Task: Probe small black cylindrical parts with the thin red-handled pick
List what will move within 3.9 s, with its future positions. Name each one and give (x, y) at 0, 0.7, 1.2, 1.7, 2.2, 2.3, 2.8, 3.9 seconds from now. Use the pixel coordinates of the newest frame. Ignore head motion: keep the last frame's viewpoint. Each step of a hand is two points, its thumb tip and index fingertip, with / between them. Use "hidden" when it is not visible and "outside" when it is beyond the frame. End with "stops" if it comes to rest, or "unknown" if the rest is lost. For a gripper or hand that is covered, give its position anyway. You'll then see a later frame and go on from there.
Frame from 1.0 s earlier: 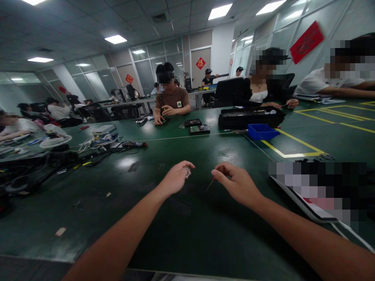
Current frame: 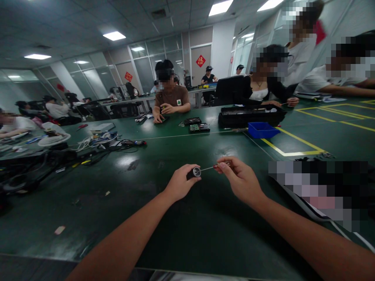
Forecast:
right hand: (220, 164)/(216, 163) (220, 165)/(214, 165) (219, 162)/(218, 163) (226, 157)/(222, 161) (218, 166)/(215, 167) stops

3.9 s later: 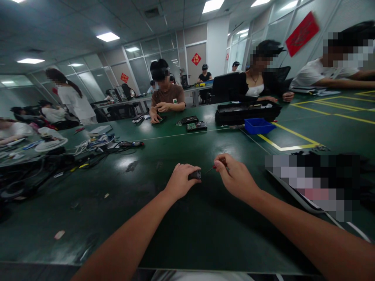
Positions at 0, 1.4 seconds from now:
small black cylindrical part: (196, 175) (200, 182)
left hand: (200, 180)/(201, 169) (211, 188)/(208, 179)

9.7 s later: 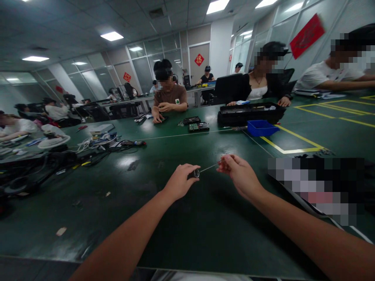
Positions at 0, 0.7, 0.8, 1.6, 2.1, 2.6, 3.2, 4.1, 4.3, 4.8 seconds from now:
right hand: (222, 154)/(220, 159) (218, 158)/(216, 164) (217, 160)/(217, 166) (219, 162)/(214, 161) (216, 161)/(215, 161) (221, 156)/(218, 160) (217, 160)/(215, 164) (222, 155)/(220, 159) (219, 157)/(217, 162) (218, 160)/(216, 163)

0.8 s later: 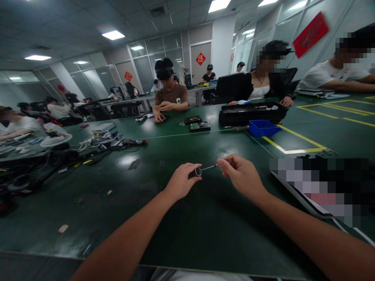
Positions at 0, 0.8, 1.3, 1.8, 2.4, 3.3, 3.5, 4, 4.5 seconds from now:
right hand: (218, 160)/(218, 166) (220, 162)/(215, 161) (217, 161)/(217, 160) (223, 155)/(219, 160) (218, 160)/(217, 164) (224, 154)/(221, 159) (221, 156)/(218, 162) stops

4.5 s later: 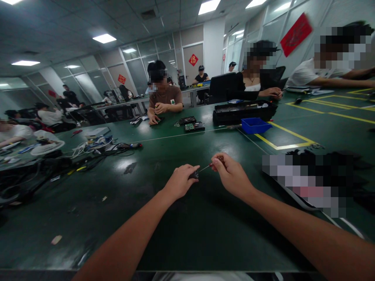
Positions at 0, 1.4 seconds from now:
left hand: (197, 179)/(201, 166) (197, 179)/(198, 176)

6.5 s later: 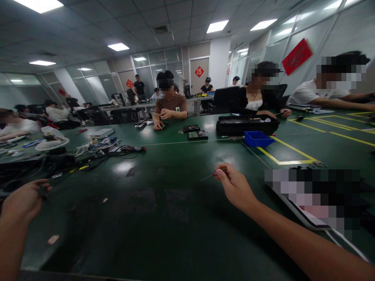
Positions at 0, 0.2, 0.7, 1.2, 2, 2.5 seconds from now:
small black cylindrical part: (43, 192) (73, 177) (162, 166) (191, 183) (192, 183) (194, 183)
left hand: (45, 186)/(47, 179) (75, 176)/(76, 167) (164, 167)/(169, 161) (192, 187)/(197, 180) (196, 188)/(200, 177) (199, 188)/(201, 178)

